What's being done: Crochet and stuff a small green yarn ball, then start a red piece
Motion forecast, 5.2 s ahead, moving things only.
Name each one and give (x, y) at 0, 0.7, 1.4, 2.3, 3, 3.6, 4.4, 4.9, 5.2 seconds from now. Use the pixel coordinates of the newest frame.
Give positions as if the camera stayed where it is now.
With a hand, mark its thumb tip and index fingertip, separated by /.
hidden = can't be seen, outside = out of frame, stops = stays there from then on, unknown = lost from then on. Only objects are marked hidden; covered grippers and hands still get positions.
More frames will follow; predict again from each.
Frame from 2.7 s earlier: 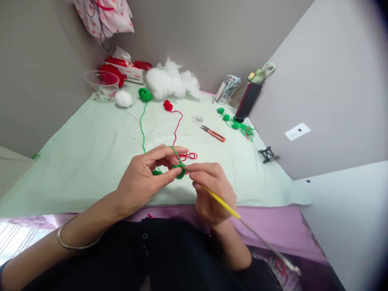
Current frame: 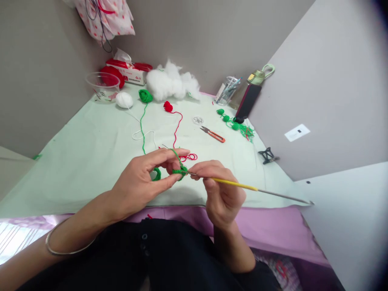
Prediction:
yellow-handled crochet hook: (235, 184) (235, 190) (233, 168) (234, 171) (213, 211) (191, 220) (238, 184) (225, 172) (232, 163)
small green crocheted ball piece: (181, 171) (181, 171) (181, 177) (181, 178) (179, 170) (179, 166) (181, 173) (180, 176) (175, 178)
left hand: (183, 173)/(189, 163) (181, 171)/(188, 168) (184, 172)/(189, 150) (185, 174)/(188, 145) (179, 169)/(188, 153) (177, 167)/(181, 154) (183, 170)/(186, 144) (191, 173)/(189, 143) (186, 176)/(197, 156)
right hand: (205, 179)/(197, 175) (207, 181)/(195, 177) (213, 168)/(205, 166) (211, 171)/(204, 171) (188, 184)/(177, 180) (181, 185)/(169, 188) (213, 177)/(205, 173) (202, 169)/(197, 169) (216, 161)/(209, 166)

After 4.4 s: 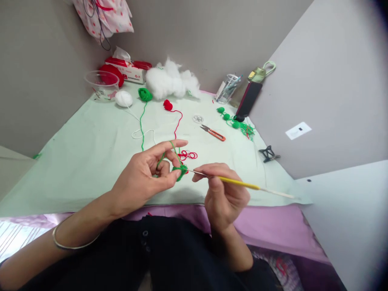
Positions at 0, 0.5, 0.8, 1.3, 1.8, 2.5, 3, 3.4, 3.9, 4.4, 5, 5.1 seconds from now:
yellow-handled crochet hook: (239, 183) (226, 170) (233, 161) (230, 165) (235, 171) (235, 177) (198, 200) (223, 166) (259, 136) (185, 140) stops
small green crocheted ball piece: (181, 171) (180, 175) (175, 176) (186, 177) (183, 176) (181, 173) (183, 178) (186, 175) (179, 158) (186, 119) (188, 110) (189, 113)
left hand: (184, 169)/(186, 143) (191, 172)/(190, 142) (186, 174)/(197, 154) (188, 173)/(195, 153) (185, 173)/(192, 153) (185, 167)/(192, 151) (189, 167)/(194, 150) (188, 170)/(185, 162) (184, 163)/(186, 150) (180, 118)/(185, 112) (189, 95)/(190, 101) (190, 106)/(191, 109)
right hand: (213, 175)/(205, 171) (202, 168)/(197, 167) (216, 159)/(209, 164) (211, 163)/(203, 163) (210, 170)/(200, 170) (211, 170)/(200, 166) (186, 175)/(180, 169) (203, 162)/(194, 161) (242, 122)/(235, 121) (200, 114)/(194, 105) (191, 111)/(185, 99) (192, 113)/(183, 101)

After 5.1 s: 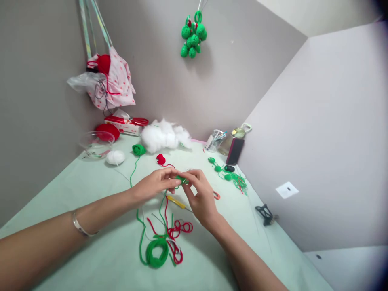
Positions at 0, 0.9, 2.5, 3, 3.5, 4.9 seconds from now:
small green crocheted ball piece: (182, 179) (191, 178) (173, 214) stops
tuft of white stuffing: hidden hidden (182, 135) (178, 153) (168, 191) (148, 178)
left hand: (184, 181)/(185, 179) (176, 197)/(174, 195) (174, 202)/(175, 196) (158, 174)/(157, 167) (168, 187)/(163, 177) (147, 173)/(151, 168)
right hand: (185, 184)/(177, 175) (193, 178)/(192, 173) (180, 136)/(184, 134) unknown

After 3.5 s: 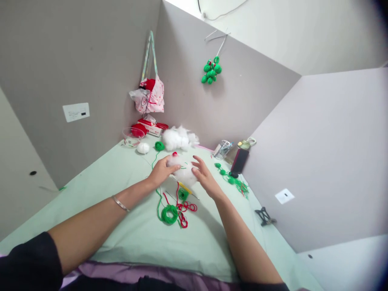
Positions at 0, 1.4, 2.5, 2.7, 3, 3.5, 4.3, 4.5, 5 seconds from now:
small green crocheted ball piece: (183, 195) (183, 195) (194, 178) (192, 177) (190, 178) (185, 171) (192, 170) (186, 176) (197, 168)
tuft of white stuffing: (184, 171) (170, 160) (174, 182) (178, 183) (179, 187) (176, 185) (179, 180) (177, 171) (189, 183)
left hand: (185, 167)/(181, 163) (170, 157)/(174, 153) (188, 174)/(189, 171) (192, 180)/(189, 178) (192, 179)/(191, 177) (187, 173)/(181, 175) (188, 166)/(185, 170) (179, 161)/(185, 159) (192, 187)/(197, 173)

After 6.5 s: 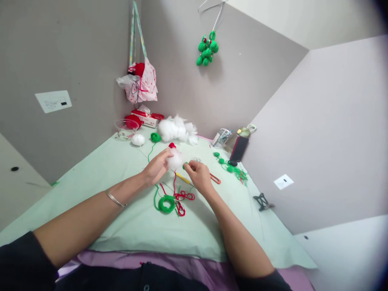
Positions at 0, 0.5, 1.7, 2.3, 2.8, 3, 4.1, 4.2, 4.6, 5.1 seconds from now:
tuft of white stuffing: (175, 161) (179, 170) (177, 168) (176, 165) (177, 166) (179, 167) (176, 170) stops
left hand: (177, 155)/(182, 156) (183, 171)/(180, 169) (178, 169)/(177, 166) (176, 168)/(173, 164) (178, 168)/(178, 162) (181, 161)/(182, 162) (182, 159)/(184, 162) (184, 160)/(184, 163) (184, 164)/(181, 165) (183, 158)/(180, 163)

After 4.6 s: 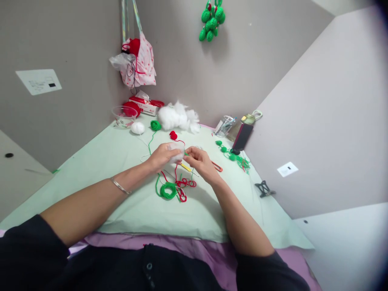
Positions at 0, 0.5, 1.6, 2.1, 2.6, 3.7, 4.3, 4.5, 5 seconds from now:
tuft of white stuffing: (176, 154) (177, 155) (181, 156) (182, 161) (173, 158) (178, 163) (173, 163) (175, 162) (180, 162)
left hand: (185, 151)/(183, 153) (184, 144)/(181, 151) (185, 150)/(188, 152) (187, 153)/(185, 156) (180, 152)/(175, 149) (186, 152)/(180, 151) (177, 153)/(175, 150) (178, 153)/(175, 151) (188, 152)/(180, 152)
right hand: (182, 157)/(184, 159) (182, 157)/(187, 162) (189, 151)/(194, 159) (188, 153)/(190, 161) (184, 153)/(187, 159) (187, 155)/(188, 160) (188, 151)/(192, 153) (182, 156)/(185, 160) (188, 154)/(191, 161)

